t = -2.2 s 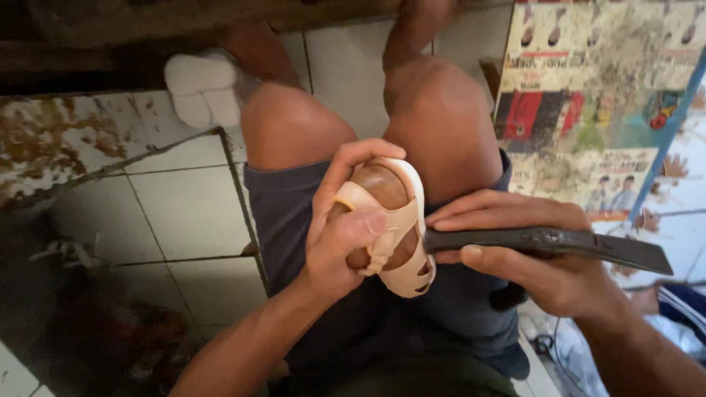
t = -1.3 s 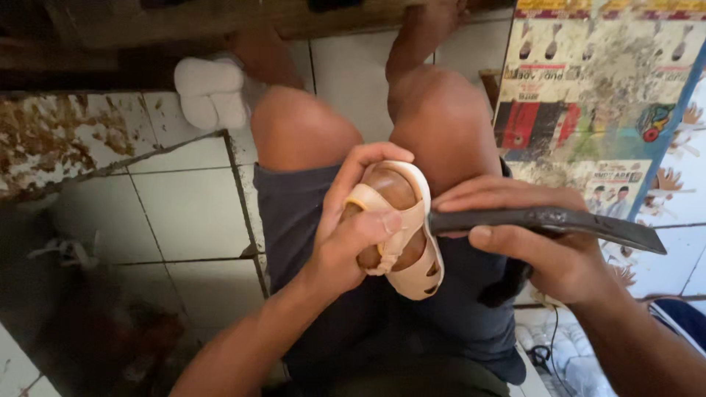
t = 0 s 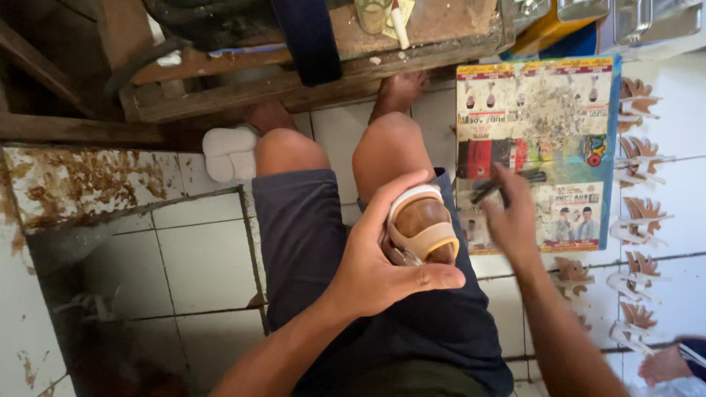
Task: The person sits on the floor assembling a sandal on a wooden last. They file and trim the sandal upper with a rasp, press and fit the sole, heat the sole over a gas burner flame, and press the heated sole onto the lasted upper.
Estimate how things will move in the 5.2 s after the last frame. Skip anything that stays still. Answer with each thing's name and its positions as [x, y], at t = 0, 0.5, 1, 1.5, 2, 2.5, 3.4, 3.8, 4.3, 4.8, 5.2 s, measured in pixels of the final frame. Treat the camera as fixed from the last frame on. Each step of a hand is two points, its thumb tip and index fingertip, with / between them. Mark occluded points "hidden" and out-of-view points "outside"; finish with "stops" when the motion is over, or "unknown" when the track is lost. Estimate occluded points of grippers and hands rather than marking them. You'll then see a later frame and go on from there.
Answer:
beige sandal with white sole on wooden last: [421, 226] [434, 261] [418, 281] [439, 278] [452, 195] [458, 197] [450, 261] [455, 261] [585, 176] [577, 183] [600, 161]
left hand: [453, 284]/[427, 179] [452, 318]/[450, 221] [437, 333]/[436, 242] [413, 361]/[391, 189] [453, 217]/[456, 167] [460, 220]/[458, 168] [470, 290]/[451, 211] [463, 263]/[424, 233] [430, 218]/[420, 165] [430, 215]/[434, 188] [435, 210]/[440, 187]
right hand: [483, 200]/[496, 161] [431, 317]/[457, 190] [422, 336]/[430, 223] [421, 328]/[461, 242] [468, 212]/[496, 123] [449, 201]/[462, 142] [446, 276]/[497, 262] [446, 280]/[496, 255] [566, 185]/[593, 194] [579, 198]/[623, 194] [605, 187]/[582, 164]

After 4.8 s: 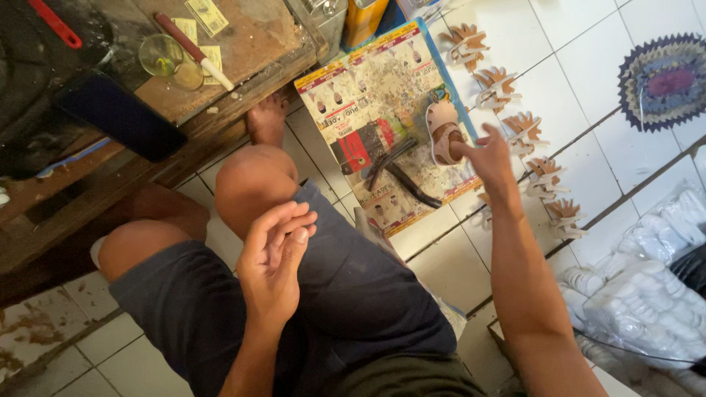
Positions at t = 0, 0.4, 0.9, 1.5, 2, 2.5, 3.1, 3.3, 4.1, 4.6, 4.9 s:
beige sandal with white sole on wooden last: [445, 132] [441, 110] [334, 181] [335, 226] [255, 275] [250, 258] outside outside outside outside outside
left hand: [302, 232]/[295, 207] [306, 226]/[301, 203] [326, 175]/[344, 154] [344, 269]/[320, 184] [243, 308]/[213, 234] [220, 293]/[199, 216] outside outside unknown
right hand: [450, 145]/[483, 125] [456, 129]/[430, 119] [371, 191]/[338, 199] [337, 225]/[313, 179] [322, 263]/[285, 218] [310, 258]/[276, 217] [206, 205]/[193, 194] [229, 172]/[226, 159] [255, 161]/[246, 145] [265, 191]/[256, 173] [271, 195]/[259, 177]

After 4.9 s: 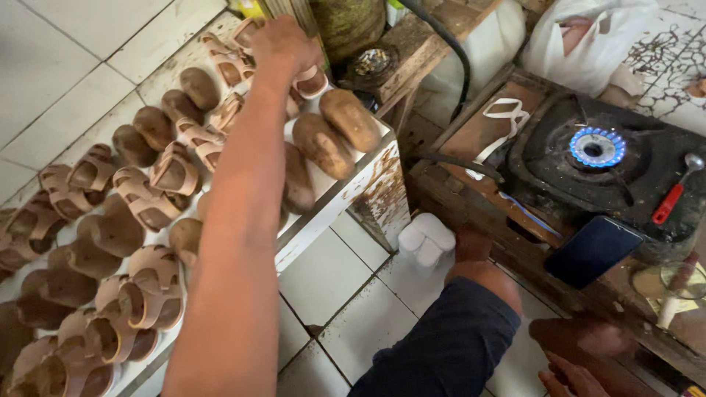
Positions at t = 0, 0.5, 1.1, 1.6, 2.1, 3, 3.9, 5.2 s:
beige sandal upper on wooden last: [229, 57] [254, 49] [242, 56] [505, 367] [675, 305] [674, 311] [679, 216] [652, 159]
white rubber sole: [420, 230] [420, 230] [420, 230] [420, 230] [441, 242] [496, 270] [628, 112] [554, 119]
left hand: [322, 52]/[295, 40] [261, 46]/[242, 33] [209, 10]/outside [407, 272]/[408, 252] [443, 232]/[462, 219] [499, 295]/[474, 272] [651, 124]/[662, 69] [578, 114]/[553, 87]
right hand: [535, 362]/[543, 342] [526, 365]/[536, 344] [531, 356]/[533, 335] [557, 322]/[489, 300] outside/[665, 269] outside/[680, 278] outside/[693, 186] [672, 144]/[666, 149]

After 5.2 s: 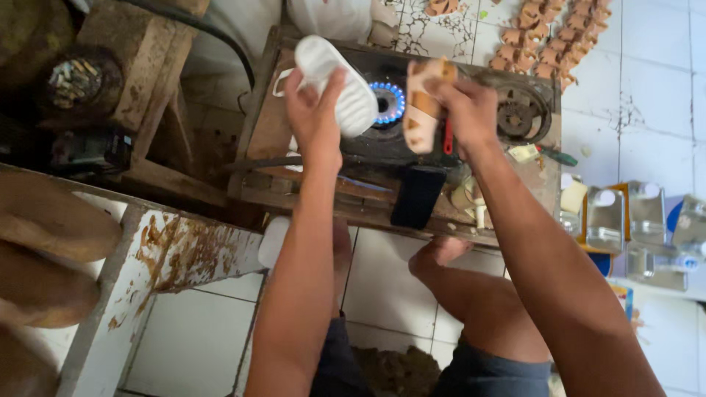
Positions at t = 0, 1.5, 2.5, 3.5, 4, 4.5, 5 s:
beige sandal upper on wooden last: [425, 103] [375, 61] [478, 356] [446, 372] outside outside outside
white rubber sole: [336, 86] [284, 67] [423, 342] [417, 359] outside outside outside
left hand: [351, 82]/[317, 57] [288, 81]/[271, 51] [393, 317]/[419, 275] [404, 348]/[422, 304] outside/[436, 369] outside/[426, 392] outside
right hand: [433, 85]/[431, 89] [354, 58]/[378, 49] [462, 376]/[503, 318] outside/[473, 339] outside outside outside

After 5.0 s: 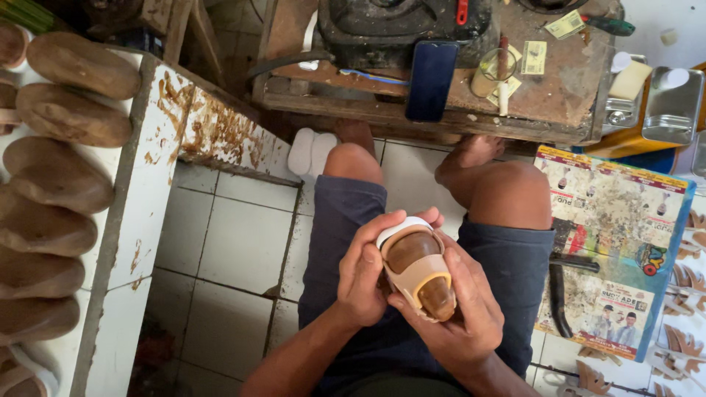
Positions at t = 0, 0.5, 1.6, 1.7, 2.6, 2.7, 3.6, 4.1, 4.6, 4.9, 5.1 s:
beige sandal upper on wooden last: [417, 270] [425, 273] [489, 342] [481, 373] [445, 362] [442, 362] [439, 358] [421, 187] [453, 163] [453, 171] [443, 215]
white rubber sole: [400, 229] [402, 237] [469, 299] [463, 335] [441, 314] [440, 316] [436, 316] [441, 213] [452, 186] [448, 190] hidden
left hand: [369, 251]/[403, 217] [377, 259]/[405, 223] [427, 360]/[465, 286] [431, 370]/[466, 306] [418, 317]/[443, 313] [414, 320]/[436, 316] [431, 356]/[435, 317] [455, 232]/[438, 161] [462, 189]/[459, 147] [459, 194]/[453, 157] [495, 326]/[487, 244]
right hand: [390, 292]/[452, 244] [399, 291]/[447, 242] [531, 344]/[532, 288] [507, 372]/[512, 321] [462, 354]/[471, 317] [457, 355]/[471, 319] [450, 354]/[470, 304] [422, 274]/[466, 227] [472, 193]/[483, 167] [476, 213]/[490, 192] [482, 265]/[447, 251]

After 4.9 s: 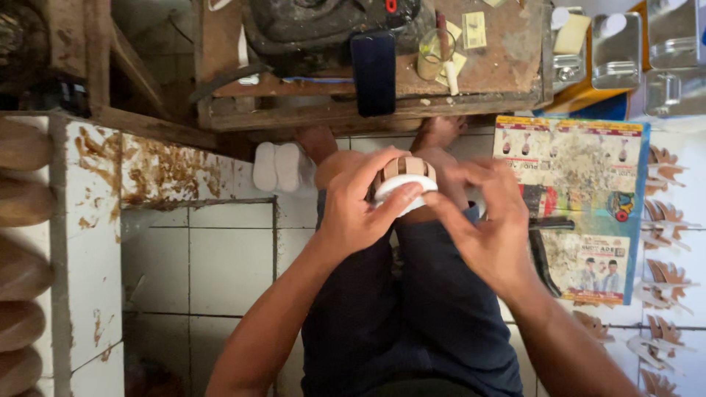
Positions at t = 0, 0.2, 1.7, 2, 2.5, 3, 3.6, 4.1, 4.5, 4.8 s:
black metal cobbler's hammer: [536, 233] [536, 233] [536, 233] [536, 233] [546, 232] [557, 232] [509, 226] [519, 259] [520, 272] [519, 287]
beige sandal upper on wooden last: [405, 171] [405, 216] [405, 275] [469, 282] [414, 257] [400, 245] [404, 243] [401, 237] stops
white rubber sole: [405, 192] hidden [423, 247] [433, 264] [442, 248] [427, 235] [430, 234] [429, 233] [429, 232] [428, 227]
left hand: [416, 194]/[402, 158] [471, 325]/[446, 246] [429, 295]/[408, 229] [428, 251]/[437, 221] [385, 234]/[410, 199] [383, 227]/[398, 193] [394, 236]/[413, 203] [384, 220]/[403, 191] [376, 209]/[398, 186] [366, 203]/[389, 186]
right hand: [437, 208]/[447, 185] [455, 256]/[421, 246] [446, 302]/[443, 255] [480, 316]/[474, 227] [514, 221]/[524, 199] [538, 227]/[521, 228] [458, 242]/[443, 228] [472, 269]/[453, 252] [482, 276]/[458, 259] [490, 288]/[463, 266]

